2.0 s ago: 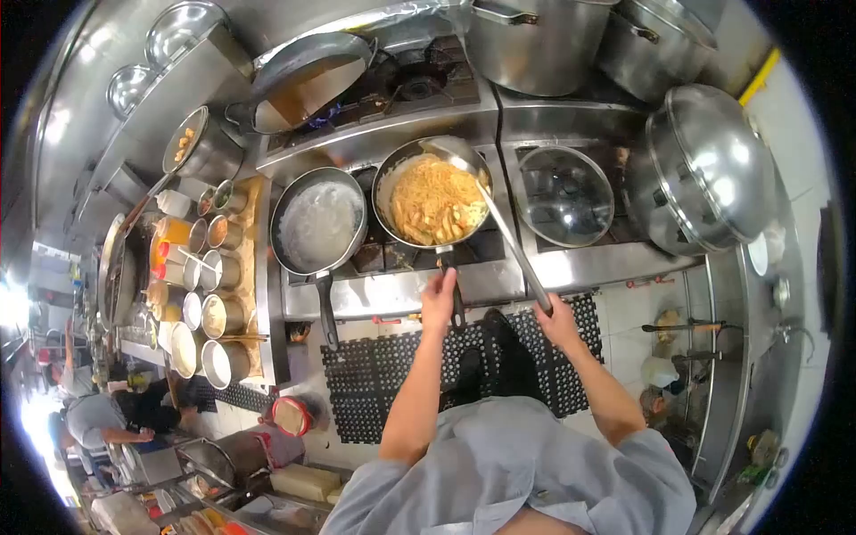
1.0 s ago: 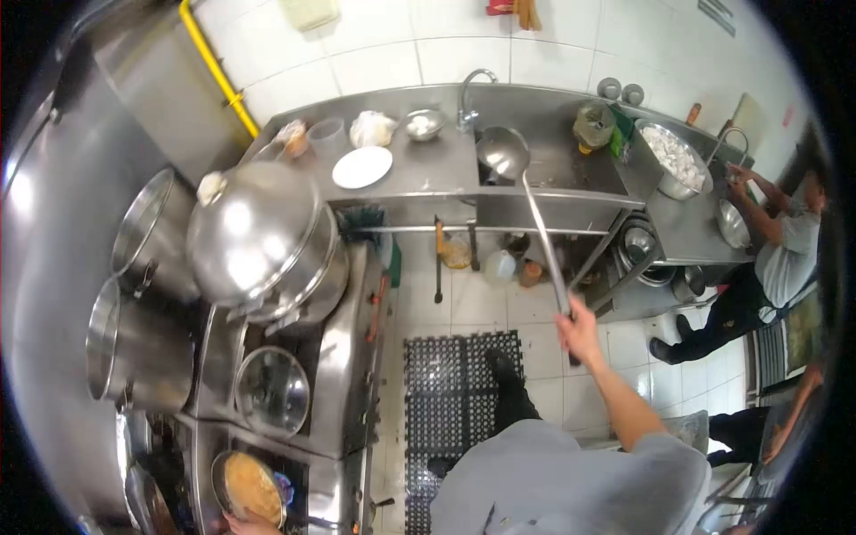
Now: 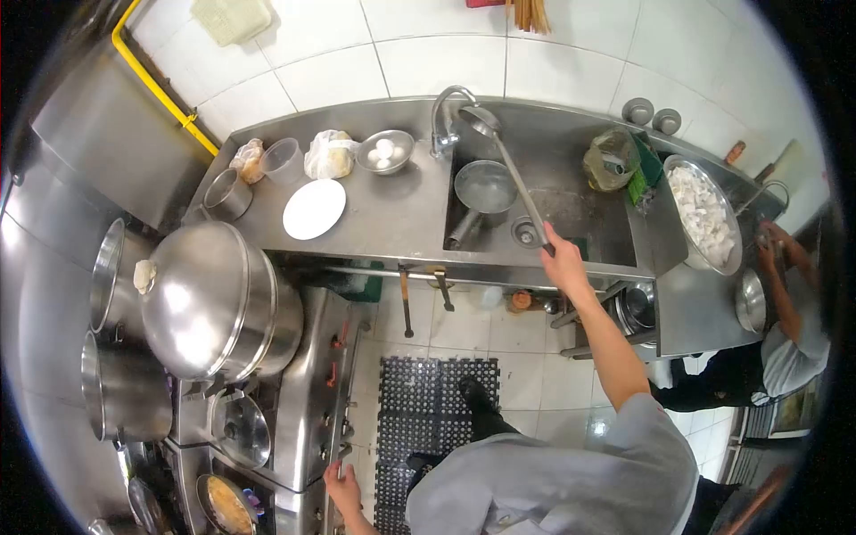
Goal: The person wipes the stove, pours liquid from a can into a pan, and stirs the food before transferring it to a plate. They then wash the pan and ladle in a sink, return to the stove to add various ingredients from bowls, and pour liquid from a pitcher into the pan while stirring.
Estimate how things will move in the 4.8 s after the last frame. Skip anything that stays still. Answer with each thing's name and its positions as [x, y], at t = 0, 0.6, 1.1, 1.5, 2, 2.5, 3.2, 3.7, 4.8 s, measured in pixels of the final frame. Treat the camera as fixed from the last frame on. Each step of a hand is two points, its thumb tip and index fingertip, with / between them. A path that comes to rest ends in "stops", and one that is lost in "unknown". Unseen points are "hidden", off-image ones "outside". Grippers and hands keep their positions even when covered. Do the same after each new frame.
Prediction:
long-handled steel ladle: [512, 171] [521, 200] [520, 232] [498, 324] [243, 500] [222, 475] stops
round glass lid: [241, 429] [241, 429] [241, 429] [241, 429] [241, 429] [241, 429] [252, 433] [347, 530] hidden
left hand: [349, 467]/[341, 462] [377, 470]/[367, 468] [387, 458]/[382, 457] [392, 525]/[397, 524] outside outside outside outside outside
right hand: [545, 252]/[549, 223] [543, 276]/[546, 254] [550, 292]/[550, 271] [538, 389]/[541, 368] [296, 504]/[276, 500] [225, 447]/[214, 449] [241, 442]/[231, 435] outside/[325, 532] outside

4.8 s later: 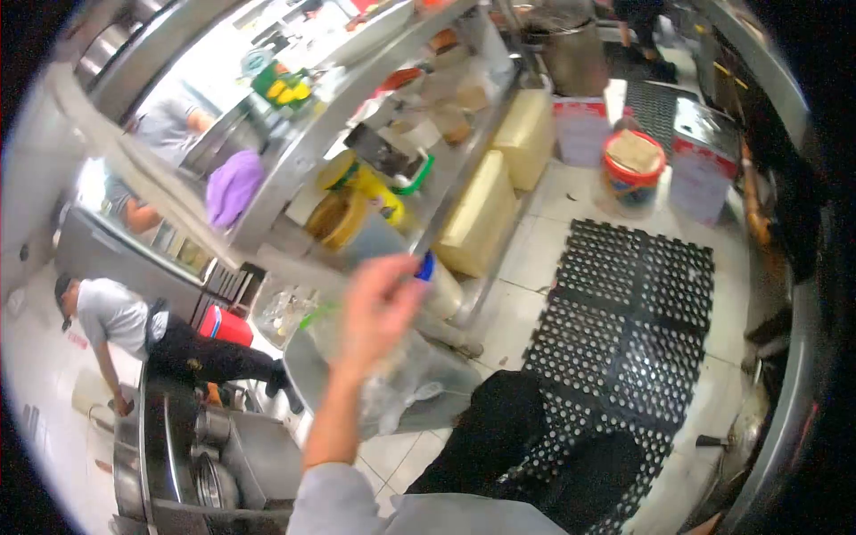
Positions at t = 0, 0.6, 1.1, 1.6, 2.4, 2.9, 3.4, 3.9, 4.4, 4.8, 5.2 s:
purple cloth: [234, 187] [467, 382] [656, 492] hidden hidden hidden hidden hidden hidden hidden hidden
left hand: [414, 290]/[409, 263] [608, 393]/[621, 382] unknown
right hand: [750, 347]/[741, 373] [722, 504]/[718, 508] unknown

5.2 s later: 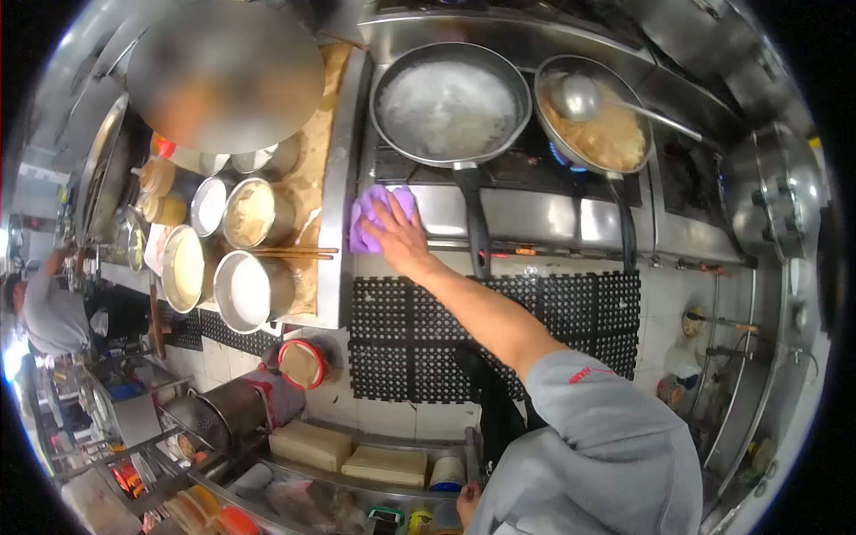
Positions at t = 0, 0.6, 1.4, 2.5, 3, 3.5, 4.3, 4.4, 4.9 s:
purple cloth: [380, 217] [692, 289] [723, 306] outside outside stops
green and yellow can: hidden hidden hidden outside outside outside [421, 180] [431, 129] [447, 71]
left hand: [477, 486]/[477, 486] [469, 474]/[468, 473] [578, 436]/[566, 435] outside outside outside [447, 214]/[390, 182] [443, 172]/[401, 134] [433, 105]/[410, 63]
right hand: [391, 238]/[363, 219] [691, 294]/[697, 280] [729, 302]/[729, 304] [530, 520]/[520, 511] [563, 452]/[563, 446] [595, 402]/[592, 397] [640, 314]/[633, 314] [641, 312]/[636, 314] [642, 335]/[637, 334]

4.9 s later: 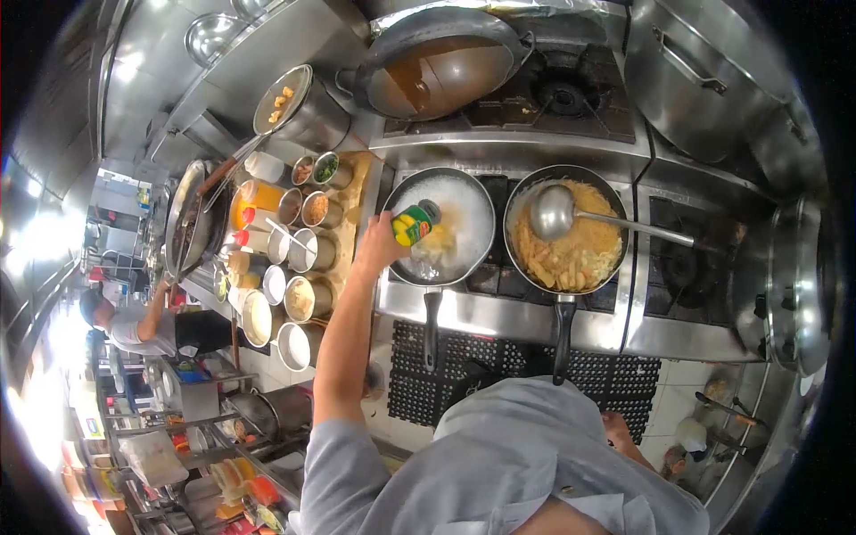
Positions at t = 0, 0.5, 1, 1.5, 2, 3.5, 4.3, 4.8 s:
green and yellow can: [415, 222] [412, 208] [418, 205] [408, 212] [379, 216] [425, 490] [473, 525] [482, 521]
left hand: [405, 250]/[389, 215] [417, 219]/[389, 194] [430, 207]/[397, 188] [421, 211]/[391, 192] [364, 208]/[369, 218] outside outside outside
right hand: [596, 423]/[595, 421] [604, 406]/[599, 415] [610, 415]/[598, 417] [609, 413]/[604, 408] [608, 404]/[602, 404] outside outside outside

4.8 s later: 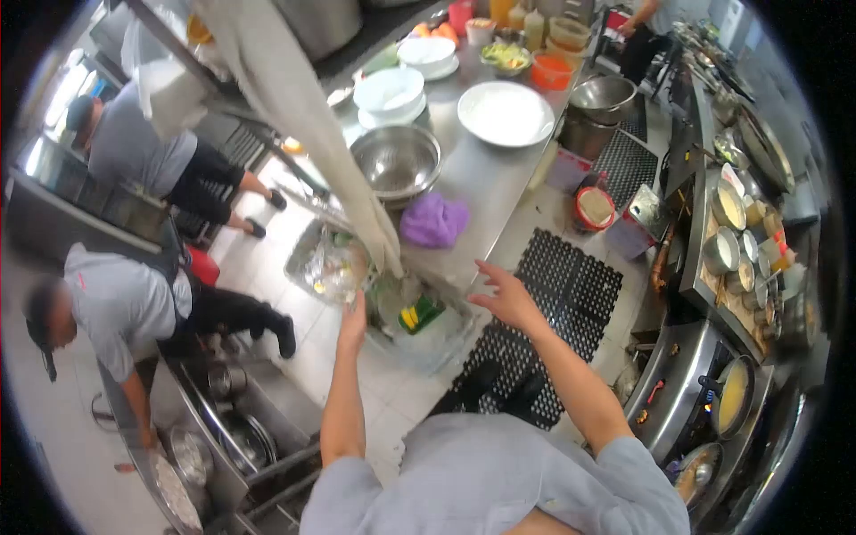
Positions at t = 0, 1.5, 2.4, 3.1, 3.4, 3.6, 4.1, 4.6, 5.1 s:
long-handled steel ladle: [701, 481] [701, 481] [682, 510] [685, 514] [677, 520] [667, 505] [691, 518] [689, 531] [678, 521]
left hand: [367, 287]/[361, 295] [455, 316]/[475, 321] [609, 403]/[602, 399] [671, 482]/[665, 472] [672, 478]/[664, 468] [664, 475]/[659, 464] [682, 463]/[677, 453] stops
right hand: [468, 296]/[472, 261] [544, 438]/[548, 430] outside outside [638, 533]/outside [643, 504]/[642, 510] outside outside outside

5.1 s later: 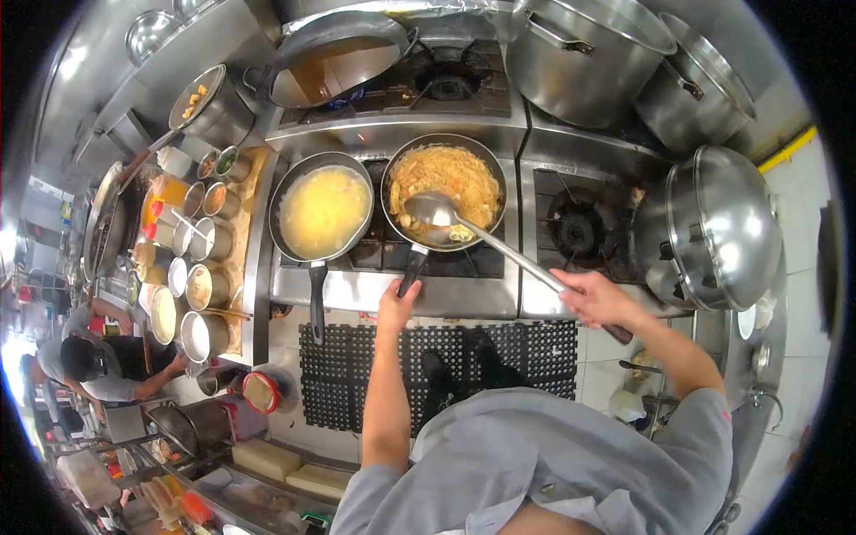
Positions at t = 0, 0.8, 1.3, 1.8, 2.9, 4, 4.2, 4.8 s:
long-handled steel ladle: [506, 250] [464, 257] [512, 203] [490, 199] [522, 214] [275, 509] outside outside
black frying pan with noodles: [443, 194] [442, 191] [442, 196] [444, 193] [443, 203] outside outside outside
left hand: [418, 285]/[410, 288] [430, 287]/[421, 292] [444, 284]/[435, 295] [441, 282]/[434, 294] [451, 303]/[443, 300] outside outside outside
right hand: [563, 297]/[550, 272] [503, 317]/[494, 295] [544, 284]/[545, 251] [539, 259]/[533, 227] [584, 304]/[583, 267] [327, 522]/[305, 510] outside outside/[232, 534]

